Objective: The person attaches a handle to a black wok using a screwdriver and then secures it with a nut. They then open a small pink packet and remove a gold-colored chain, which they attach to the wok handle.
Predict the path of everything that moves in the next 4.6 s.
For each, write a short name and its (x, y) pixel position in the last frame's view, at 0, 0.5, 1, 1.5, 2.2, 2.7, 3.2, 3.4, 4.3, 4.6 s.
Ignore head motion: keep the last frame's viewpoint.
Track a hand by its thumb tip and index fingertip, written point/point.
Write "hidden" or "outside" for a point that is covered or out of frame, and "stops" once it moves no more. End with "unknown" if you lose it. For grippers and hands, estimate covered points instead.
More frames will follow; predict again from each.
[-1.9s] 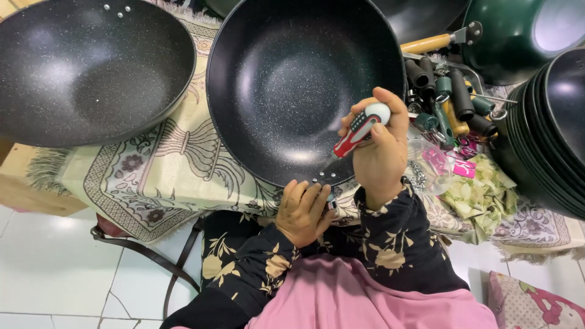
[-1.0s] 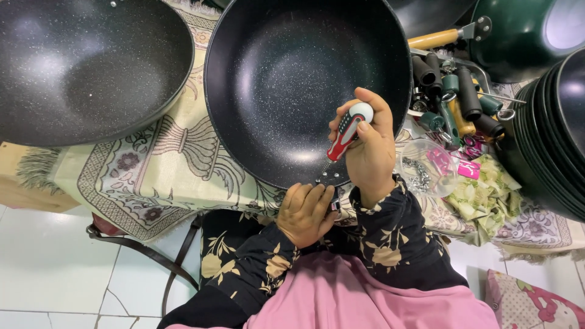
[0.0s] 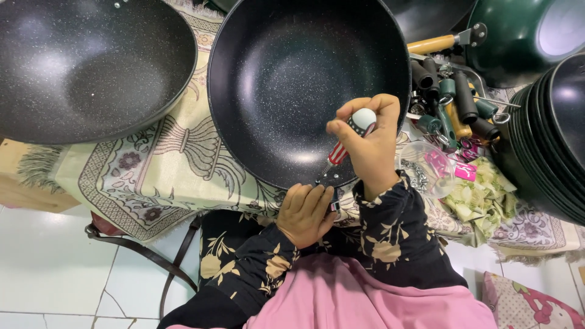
black speckled wok: (308, 85) (308, 88) (310, 87) (312, 91) (312, 93) (318, 88) (325, 89) (324, 88) (324, 89) (326, 94)
stars-and-stripes screwdriver: (346, 142) (341, 138) (347, 140) (344, 143) (345, 149) (346, 156) (357, 158) (366, 157) (441, 191) (400, 184)
right hand: (333, 122)/(367, 109) (355, 125)/(351, 98) (370, 124)/(363, 95) (341, 132)/(364, 109) (340, 137)/(367, 117) (349, 148)/(364, 122) (358, 162)/(376, 133) (359, 163)/(391, 137) (436, 213)/(465, 207) (400, 218)/(401, 208)

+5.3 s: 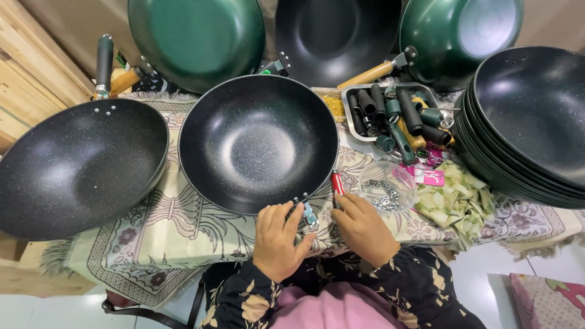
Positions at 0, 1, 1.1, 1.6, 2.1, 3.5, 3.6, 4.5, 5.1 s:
black speckled wok: (258, 145) (249, 146) (247, 147) (242, 146) (240, 149) stops
black tubular handle grip: hidden hidden hidden hidden hidden (391, 97) (396, 98) (393, 127) (392, 134)
left hand: (314, 233)/(301, 205) (294, 212)/(292, 191) (294, 212)/(293, 190) (314, 212)/(307, 185) (343, 195)/(345, 171) (365, 114)/(366, 101) (359, 122)/(344, 103) (357, 140)/(348, 117) (339, 155)/(338, 137)
right hand: (337, 219)/(333, 210) (339, 174)/(336, 163) (338, 170)/(335, 160) (335, 153)/(333, 145) (370, 145)/(371, 130) (408, 111)/(419, 93) (425, 118)/(438, 98) (424, 122)/(423, 104) (428, 124)/(427, 113)

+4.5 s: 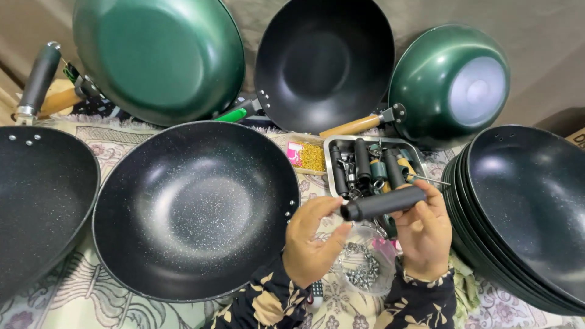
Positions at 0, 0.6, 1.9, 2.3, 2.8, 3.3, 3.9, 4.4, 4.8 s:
black speckled wok: (196, 210) (204, 209) (201, 201) (201, 201) (201, 202) (201, 201) (201, 202) (194, 209) (185, 204)
black tubular handle grip: (384, 203) (380, 203) (374, 210) (370, 209) (369, 211) (368, 212) (361, 215) (355, 223) (351, 226)
left hand: (346, 229)/(339, 201) (321, 227)/(322, 207) (321, 217)/(313, 209) (321, 216)/(314, 209) (320, 216)/(313, 210) (320, 217)/(313, 210) (317, 217)/(314, 212) (326, 230)/(327, 206) (367, 238)/(373, 215)
right hand: (420, 206)/(419, 183) (420, 201)/(419, 187) (417, 210)/(414, 201) (411, 206)/(409, 198) (407, 207)/(405, 201) (404, 209)/(407, 205) (395, 212)/(396, 208) (383, 234)/(390, 215) (379, 242)/(387, 222)

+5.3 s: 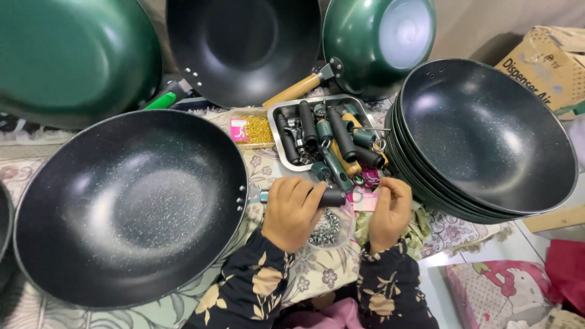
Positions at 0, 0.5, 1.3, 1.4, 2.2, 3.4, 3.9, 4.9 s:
green end cap with long eye bolt: (324, 131) (324, 131) (324, 131) (324, 131) (328, 137) (428, 208) (430, 242) (388, 209)
right hand: (383, 187)/(383, 179) (368, 188)/(368, 180) (336, 158)/(338, 154) (328, 154)/(336, 151) (336, 148)/(341, 149) (451, 223)/(443, 217) (461, 253)/(452, 253) (428, 209)/(417, 213)

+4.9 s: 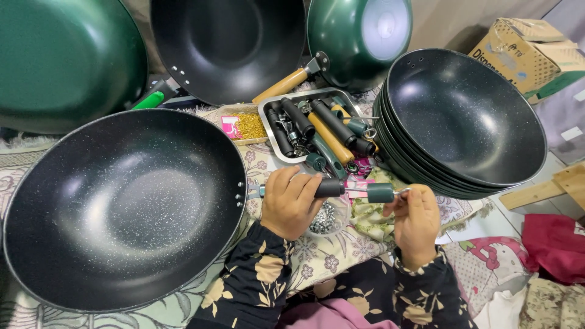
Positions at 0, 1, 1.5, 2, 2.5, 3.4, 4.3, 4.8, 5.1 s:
green end cap with long eye bolt: (380, 193) (351, 186) (350, 187) (345, 185) (351, 187) (350, 189) (351, 189) stops
left hand: (327, 186)/(322, 173) (326, 186)/(322, 173) (325, 187)/(321, 174) (343, 181)/(348, 167) (346, 198)/(338, 179) (350, 198)/(338, 180) stops
right hand: (418, 191)/(407, 195) (359, 188)/(368, 173) (358, 169)/(354, 184) (357, 163)/(351, 186) (383, 173)/(360, 174) (372, 189)/(369, 177) (371, 194)/(373, 184) (368, 194)/(378, 167) (370, 196)/(373, 183)

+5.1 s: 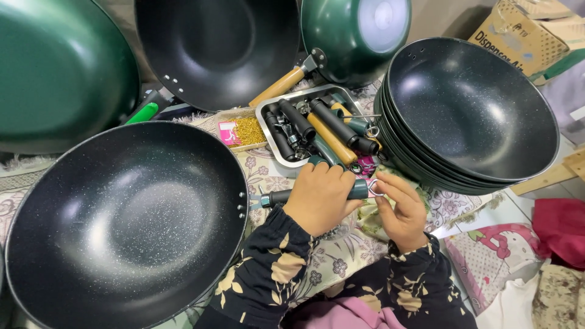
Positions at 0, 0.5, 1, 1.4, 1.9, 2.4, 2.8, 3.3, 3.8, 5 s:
right hand: (376, 196)/(379, 183) (375, 194)/(375, 180) (380, 187)/(377, 173) (370, 194)/(374, 184) (373, 190)/(371, 186) (374, 190)/(373, 178) (367, 196)/(380, 180) (370, 189)/(368, 186) (370, 188)/(371, 174) (372, 189)/(367, 186)

